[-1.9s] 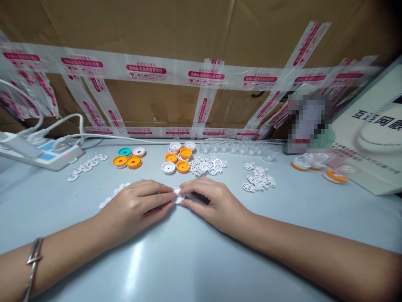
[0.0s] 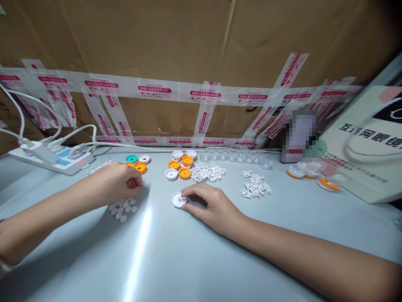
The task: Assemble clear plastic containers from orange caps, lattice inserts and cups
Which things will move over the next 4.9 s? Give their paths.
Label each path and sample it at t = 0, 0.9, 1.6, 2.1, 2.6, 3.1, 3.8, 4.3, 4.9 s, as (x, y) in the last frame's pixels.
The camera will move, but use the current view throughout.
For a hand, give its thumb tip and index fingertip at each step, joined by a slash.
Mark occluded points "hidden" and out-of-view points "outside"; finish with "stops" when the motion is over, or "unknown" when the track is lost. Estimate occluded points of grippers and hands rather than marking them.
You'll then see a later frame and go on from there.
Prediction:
white round cap base: (178, 200) (178, 203) (177, 203) (177, 203) (176, 204) stops
left hand: (132, 188)/(137, 191) (173, 199)/(175, 205) (167, 205)/(177, 208) (167, 204)/(175, 210) (131, 209)/(136, 211) (175, 208)/(171, 207) (183, 205)/(179, 205) (180, 214)/(177, 198) (179, 214)/(182, 201)
right hand: (184, 205)/(180, 200) (181, 209)/(178, 202) (181, 210)/(178, 201) (182, 209)/(177, 202) (182, 211)/(178, 203) (183, 215)/(182, 203) (188, 209)/(180, 208) (187, 201)/(182, 204) (186, 209)/(181, 211)

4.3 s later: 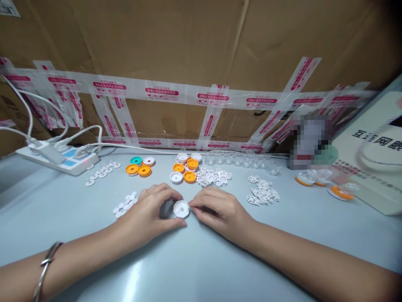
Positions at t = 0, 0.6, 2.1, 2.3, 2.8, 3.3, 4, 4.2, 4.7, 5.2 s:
white round cap base: (182, 209) (182, 212) (187, 203) (191, 200) (194, 196) (195, 193) (194, 196) (195, 198) (194, 202) (193, 207)
orange cap: (192, 164) (192, 164) (192, 164) (192, 164) (194, 163) (186, 169) (190, 189) (191, 191) (191, 194) (191, 201)
left hand: (186, 220)/(183, 202) (185, 219)/(188, 206) (187, 211)/(183, 198) (187, 206)/(185, 192) (191, 167)/(191, 166) (185, 169)/(180, 172) (190, 191)/(180, 194) (190, 193)/(180, 197) (182, 198)/(182, 205) (174, 199)/(182, 214)
right hand: (194, 207)/(189, 210) (194, 215)/(187, 217) (187, 223)/(187, 196) (190, 214)/(191, 196) (194, 209)/(188, 188) (193, 205)/(192, 186) (193, 205)/(192, 189) (194, 204)/(191, 189) (196, 202)/(187, 191) (197, 208)/(186, 196)

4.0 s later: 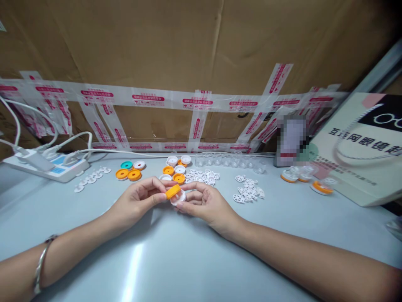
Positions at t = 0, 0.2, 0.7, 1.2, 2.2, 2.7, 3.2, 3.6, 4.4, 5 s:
white round cap base: (178, 198) (179, 200) (177, 204) (177, 208) (179, 212) (177, 216) (169, 223) hidden hidden (171, 223)
orange cap: (173, 191) (174, 193) (175, 196) (175, 202) (175, 209) (174, 210) (168, 216) (172, 217) (170, 215) (169, 217)
white lattice holder: hidden hidden hidden hidden hidden hidden hidden (240, 197) (177, 201) (175, 206)
left hand: (172, 193)/(164, 196) (172, 194)/(165, 199) (166, 200)/(166, 207) (159, 202)/(166, 215) (160, 208)/(173, 215) (165, 212)/(185, 204) (168, 223)/(178, 213) (168, 225)/(181, 213) (170, 219)/(176, 210) (160, 203)/(169, 206)
right hand: (175, 206)/(178, 191) (176, 205)/(177, 191) (177, 203)/(172, 193) (177, 208)/(171, 198) (175, 218)/(174, 201) (174, 219)/(174, 198) (169, 224)/(178, 206) (238, 198)/(234, 191) (172, 208)/(184, 197) (187, 187)/(189, 185)

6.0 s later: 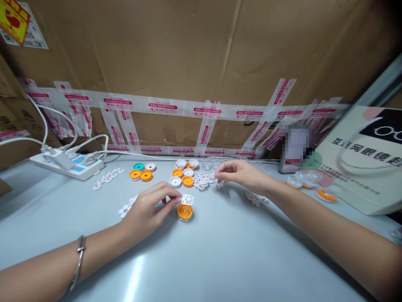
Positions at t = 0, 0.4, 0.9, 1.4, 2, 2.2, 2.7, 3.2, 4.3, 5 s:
white lattice insert: (217, 178) (206, 175) (197, 184) (190, 202) (191, 204) (192, 205) (190, 203) (191, 201) (191, 202) hidden
white lattice insert: hidden hidden hidden hidden hidden hidden hidden (212, 179) (203, 182) (187, 202)
left hand: (176, 200)/(182, 201) (176, 201)/(182, 202) (177, 201)/(183, 202) (178, 206)/(185, 207) (179, 206)/(183, 211) (179, 208)/(184, 212) (180, 209)/(187, 210) (178, 205)/(183, 206) (178, 204)/(183, 205) (180, 208)/(186, 211)
right hand: (213, 178)/(216, 179) (208, 173)/(212, 173) (199, 184)/(198, 179) (189, 206)/(189, 196) (188, 215)/(193, 202) (188, 218)/(193, 202) (190, 198)/(191, 208) (210, 176)/(214, 177) (204, 184)/(206, 181) (191, 207)/(189, 201)

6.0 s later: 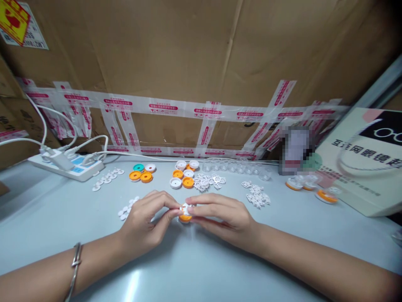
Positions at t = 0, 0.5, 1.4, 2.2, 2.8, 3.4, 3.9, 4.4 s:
orange cap: (185, 216) (185, 216) (186, 212) (186, 212) (187, 212) (187, 213) (187, 214) (184, 207)
white lattice holder: (185, 210) (186, 211) (186, 195) (189, 207) (189, 207) (189, 208) (188, 208) (185, 201)
white lattice insert: (187, 209) (187, 210) (188, 195) (189, 207) (190, 207) (190, 208) (188, 208) (185, 200)
clear plastic cup: hidden hidden hidden hidden hidden hidden (262, 166) (269, 160)
left hand: (176, 208)/(181, 215) (177, 209)/(182, 216) (186, 214)/(184, 201) (189, 219)/(190, 210) (190, 218)/(191, 211) (191, 222)/(190, 210) (186, 220)/(187, 210) (187, 215)/(188, 204)
right hand: (198, 221)/(187, 217) (204, 222)/(188, 218) (200, 201)/(188, 198) (189, 207)/(189, 212) (189, 208)/(190, 213) (188, 211)/(190, 216) (257, 165)/(266, 161) (266, 161)/(272, 155)

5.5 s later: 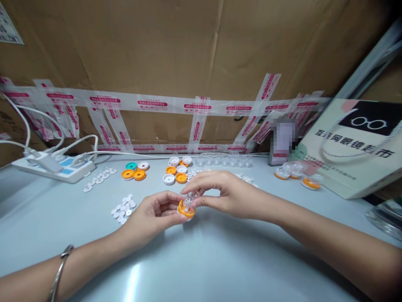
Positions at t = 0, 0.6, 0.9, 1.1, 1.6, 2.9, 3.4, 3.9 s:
white round cap base: (185, 217) (184, 217) (184, 220) (184, 220) (184, 220) (178, 217) (181, 214) (175, 211)
orange cap: (186, 211) (185, 211) (185, 213) (185, 214) (186, 213) (183, 214) (182, 208) (177, 206)
white lattice holder: (188, 203) (188, 204) (188, 205) (189, 204) (191, 202) (189, 206) (184, 199) (181, 194)
white lattice insert: (188, 202) (188, 203) (189, 202) (189, 202) (191, 201) (189, 205) (184, 198) (181, 193)
clear plastic cup: (190, 199) (188, 200) (190, 201) (192, 202) (192, 200) (189, 205) (183, 197) (181, 193)
right hand: (191, 206)/(181, 200) (190, 206)/(179, 202) (185, 207)/(185, 202) (179, 207)/(195, 204) (189, 215)/(184, 191) (183, 211)/(190, 208) (188, 186)/(182, 189) (177, 204)/(181, 190)

